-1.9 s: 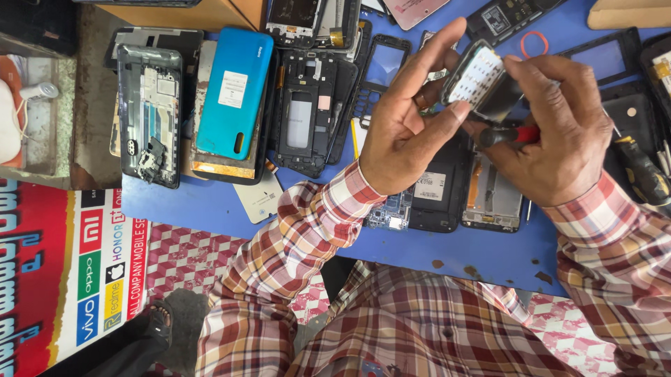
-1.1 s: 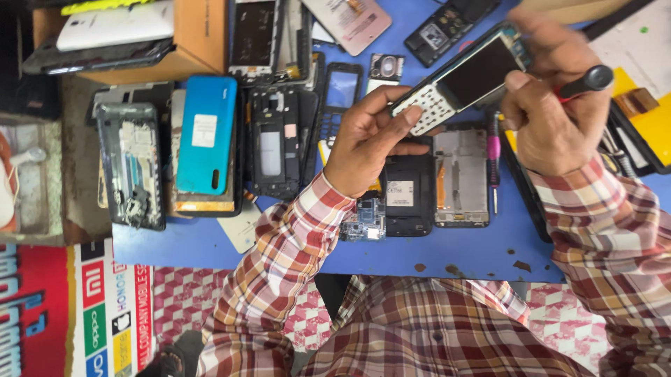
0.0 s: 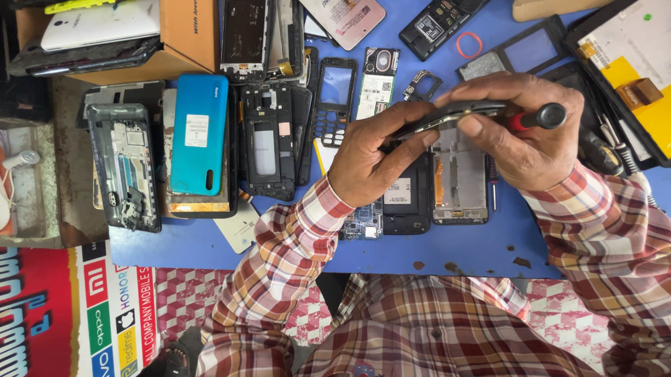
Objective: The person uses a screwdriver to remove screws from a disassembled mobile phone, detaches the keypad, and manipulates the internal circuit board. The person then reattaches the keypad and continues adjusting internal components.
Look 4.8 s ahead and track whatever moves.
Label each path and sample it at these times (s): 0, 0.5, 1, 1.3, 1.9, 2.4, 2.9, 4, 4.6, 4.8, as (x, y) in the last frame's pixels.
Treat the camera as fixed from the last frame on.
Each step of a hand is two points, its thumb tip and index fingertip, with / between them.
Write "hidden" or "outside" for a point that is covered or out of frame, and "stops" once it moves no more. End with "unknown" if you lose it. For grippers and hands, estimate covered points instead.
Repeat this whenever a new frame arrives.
disassembled black phone with white keypad membrane: (446, 117) (455, 125) (443, 124) (442, 126) (389, 91) (415, 79) (407, 70) (388, 115) (385, 122) (388, 121)
red and black screwdriver: (522, 121) (525, 124) (514, 119) (511, 119) (474, 124) (494, 105) (500, 99) (579, 134) (490, 197) (491, 196)
left hand: (431, 138)/(435, 112) (436, 147)/(439, 119) (425, 133)/(426, 121) (424, 134)/(424, 131) (369, 86)/(385, 98) (409, 118)/(410, 142) (422, 118)/(398, 137) (394, 123)/(368, 114) (393, 124)/(366, 116) (394, 126)/(377, 90)
right hand: (463, 117)/(462, 96) (462, 118)/(463, 98) (456, 117)/(468, 76) (457, 107)/(467, 75) (434, 128)/(426, 131) (451, 108)/(448, 110) (456, 99)/(454, 97) (572, 139)/(539, 90) (446, 181)/(446, 155) (446, 171)/(445, 151)

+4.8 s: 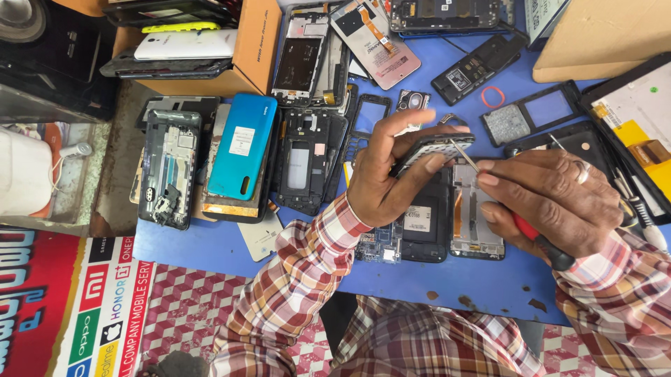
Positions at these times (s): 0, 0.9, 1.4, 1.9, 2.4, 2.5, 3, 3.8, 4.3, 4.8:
disassembled black phone with white keypad membrane: (432, 151) (435, 149) (444, 150) (434, 145) (433, 147) (434, 149) (434, 149) (450, 164) (451, 179) (446, 166)
red and black screwdriver: (522, 222) (522, 225) (573, 189) (510, 209) (524, 215) (521, 213) (554, 186) (509, 174) (510, 198) (507, 183)
left hand: (437, 155)/(426, 124) (440, 157)/(446, 125) (447, 162)/(455, 129) (436, 147)/(448, 123) (437, 148)/(447, 124) (437, 151)/(448, 123) (439, 154)/(445, 127) (447, 172)/(454, 148) (443, 180)/(451, 160) (435, 166)/(450, 147)
right hand: (481, 199)/(484, 178) (479, 204)/(483, 183) (541, 168)/(520, 159) (481, 179)/(490, 159) (489, 188)/(488, 173) (482, 186)/(483, 170) (518, 155)/(504, 156) (461, 167)/(477, 146) (454, 188)/(478, 163) (456, 177)/(473, 151)

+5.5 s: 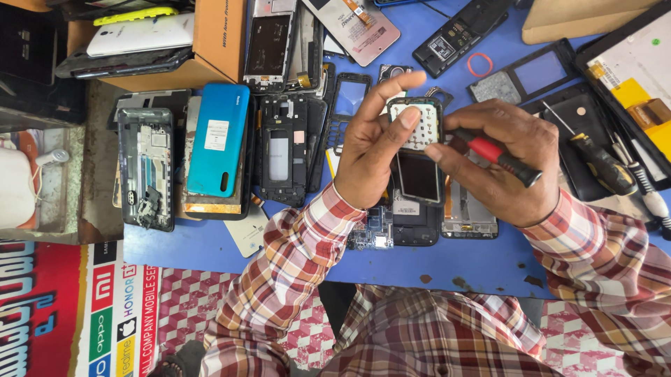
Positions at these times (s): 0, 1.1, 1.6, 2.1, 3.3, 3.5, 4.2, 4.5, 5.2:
disassembled black phone with white keypad membrane: (417, 151) (468, 121) (470, 119) (458, 138) (451, 128) (433, 109) (406, 107) (373, 106) (387, 108)
red and black screwdriver: (482, 148) (504, 181) (549, 109) (522, 109) (500, 137) (493, 144) (495, 140) (482, 191) (467, 189)
left hand: (411, 118)/(421, 94) (428, 172)/(422, 175) (429, 144)/(416, 125) (417, 164)/(408, 121) (416, 168)/(423, 140) (413, 152)/(417, 133) (409, 148)/(410, 141) (385, 137)/(385, 137) (399, 144)/(397, 135)
right hand: (434, 153)/(449, 125) (463, 164)/(464, 157) (479, 120)/(519, 74) (464, 119)/(488, 89) (466, 126)/(453, 124) (461, 140)/(451, 142) (451, 130)/(454, 139) (444, 167)/(457, 151) (433, 179)/(439, 164)

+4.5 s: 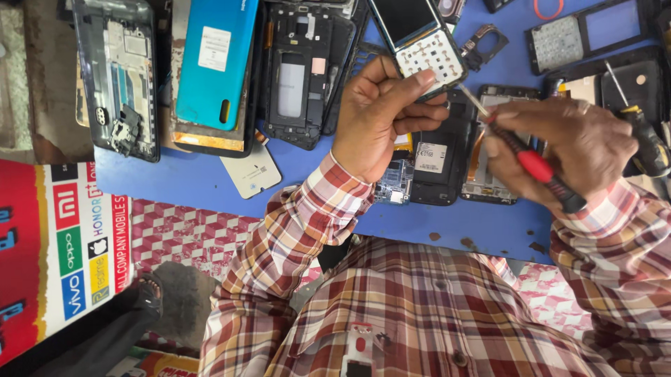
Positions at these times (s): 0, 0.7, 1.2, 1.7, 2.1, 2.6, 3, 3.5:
disassembled black phone with white keypad membrane: (415, 34) (430, 39) (438, 46) (430, 28) (468, 37) (471, 72) (495, 92) (490, 135)
red and black screwdriver: (528, 160) (512, 156) (544, 136) (566, 115) (560, 105) (560, 111) (560, 110) (554, 115)
left hand: (423, 77)/(419, 78) (437, 89)/(433, 78) (439, 91)/(435, 80) (428, 82)/(431, 57) (459, 103)/(460, 77) (459, 110)/(458, 85) (455, 111)/(460, 91) (440, 119)/(461, 101)
right hand: (487, 125)/(511, 108) (471, 139)/(485, 122) (491, 116)/(501, 115) (516, 96)/(529, 77) (484, 100)/(512, 84) (486, 104)/(514, 90) (491, 107)/(517, 85) (497, 112)/(515, 89)

